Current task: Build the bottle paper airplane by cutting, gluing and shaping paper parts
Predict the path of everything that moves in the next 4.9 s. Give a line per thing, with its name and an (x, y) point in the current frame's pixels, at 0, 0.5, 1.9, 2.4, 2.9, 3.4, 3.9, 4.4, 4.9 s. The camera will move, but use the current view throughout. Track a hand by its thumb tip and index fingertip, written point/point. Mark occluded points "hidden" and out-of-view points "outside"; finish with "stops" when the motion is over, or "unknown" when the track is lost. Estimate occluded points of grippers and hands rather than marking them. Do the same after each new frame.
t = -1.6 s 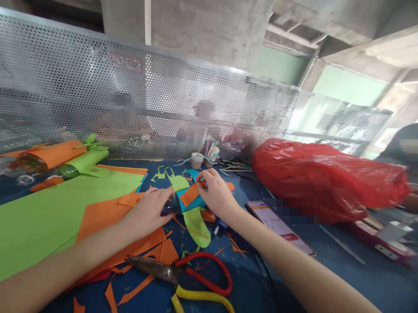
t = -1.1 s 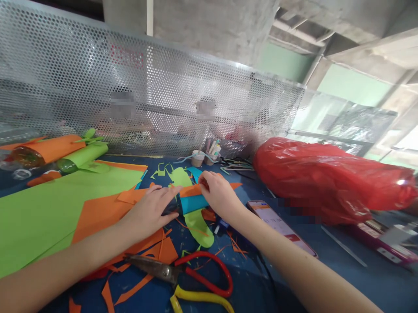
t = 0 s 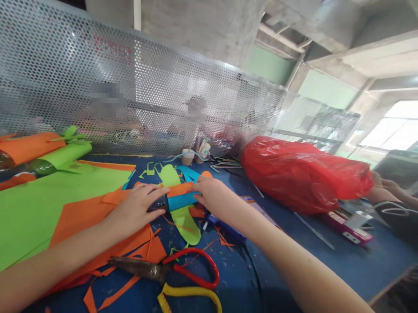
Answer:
orange paper strip: (181, 189) (172, 183) (191, 212) stops
dark blue hot glue gun: (225, 227) (219, 214) (207, 196) (198, 198) (197, 196) (197, 191) (198, 190) (199, 188) (203, 187)
left hand: (162, 206)/(169, 191) (167, 195)/(165, 190) (153, 216)/(160, 218) (156, 219)/(161, 218) stops
right hand: (196, 195)/(189, 198) (224, 225)/(224, 215) (197, 203)/(194, 207) (187, 205)/(195, 218) (186, 203)/(196, 218) (186, 201)/(195, 216) (186, 200)/(193, 212) (189, 198)/(201, 215) (193, 195)/(210, 213)

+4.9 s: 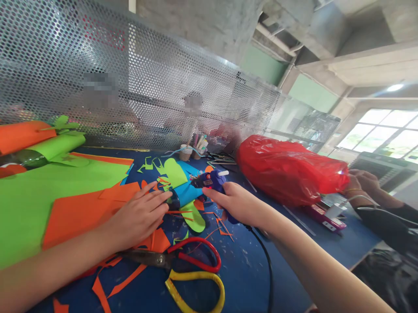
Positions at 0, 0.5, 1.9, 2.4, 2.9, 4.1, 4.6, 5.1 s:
orange paper strip: (199, 204) (199, 204) (199, 204) (193, 178) (189, 184) stops
dark blue hot glue gun: (214, 180) (221, 178) (234, 240) stops
left hand: (162, 212)/(167, 213) (162, 212)/(167, 212) (162, 205)/(167, 207) (165, 207)/(173, 200) (160, 204)/(174, 199) (163, 205)/(176, 202) (165, 204)/(175, 200) (162, 205)/(180, 197)
right hand: (201, 189)/(218, 205) (208, 185)/(226, 200) (193, 211)/(192, 203) (201, 170)/(199, 171) (196, 174)/(195, 177) (197, 178)/(193, 180) (201, 172)/(196, 172) (197, 188)/(187, 183)

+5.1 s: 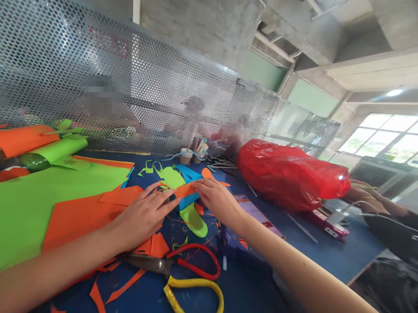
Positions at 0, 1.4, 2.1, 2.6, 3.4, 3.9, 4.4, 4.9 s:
blue bottle airplane with green wings: (188, 197) (186, 202) (187, 197) (189, 190) (186, 188) (186, 191) (183, 193) (183, 194)
orange paper strip: (186, 190) (185, 191) (186, 189) (185, 183) (182, 180) stops
dark blue hot glue gun: (233, 243) (233, 243) (233, 243) (233, 243) (249, 200) (226, 181) (205, 183) (205, 183)
left hand: (161, 209)/(180, 202) (165, 214)/(181, 204) (166, 213)/(180, 201) (184, 194)/(186, 185) (182, 183)/(181, 179) stops
right hand: (196, 192)/(187, 187) (189, 196)/(176, 192) (196, 190)/(185, 187) (224, 212)/(225, 208) (245, 205)/(234, 219) (214, 182)/(215, 202) (192, 188)/(198, 203) (191, 188)/(200, 205)

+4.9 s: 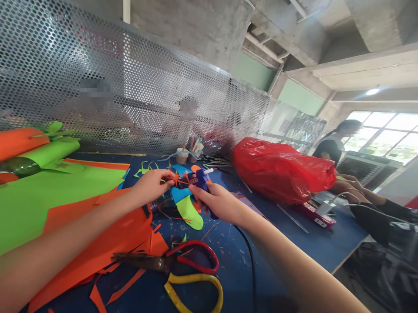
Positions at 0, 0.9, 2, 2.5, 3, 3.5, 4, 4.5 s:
orange paper strip: (176, 179) (177, 180) hidden (181, 179) (182, 180) (182, 182) (185, 186) (184, 185)
dark blue hot glue gun: (201, 181) (198, 180) (211, 174) (214, 173) (236, 221) (226, 245) (232, 249) (232, 249)
right hand: (189, 186)/(197, 202) (186, 188)/(199, 204) (200, 178)/(211, 194) (202, 178)/(211, 192) (229, 227)/(227, 216) (243, 263)/(230, 240) (205, 199)/(186, 183) (205, 200)/(189, 188)

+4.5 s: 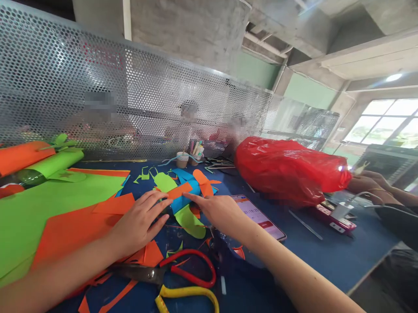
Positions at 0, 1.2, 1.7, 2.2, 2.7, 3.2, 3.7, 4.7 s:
orange paper strip: (180, 190) (179, 190) (178, 188) (179, 183) (177, 183) (181, 182) stops
dark blue hot glue gun: (231, 258) (231, 258) (231, 258) (224, 254) (233, 224) (215, 184) (209, 186) (207, 186)
left hand: (167, 215)/(174, 203) (166, 216)/(173, 204) (173, 204)/(175, 198) (182, 187)/(182, 180) stops
right hand: (202, 205)/(186, 193) (198, 203)/(187, 192) (203, 194)/(199, 192) (236, 267)/(229, 245) (235, 233)/(225, 227) (203, 189)/(206, 198) (197, 193)/(207, 204) (196, 193)/(206, 205)

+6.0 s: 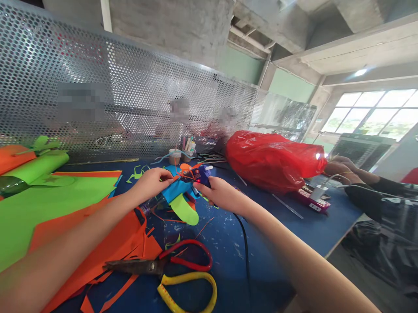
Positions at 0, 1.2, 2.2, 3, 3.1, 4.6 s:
dark blue hot glue gun: (204, 177) (206, 175) (231, 191) (222, 246) stops
right hand: (193, 183)/(202, 194) (194, 183)/(205, 193) (216, 198)/(224, 211) (240, 267)/(225, 239) (240, 254)/(225, 236) (189, 194)/(175, 187)

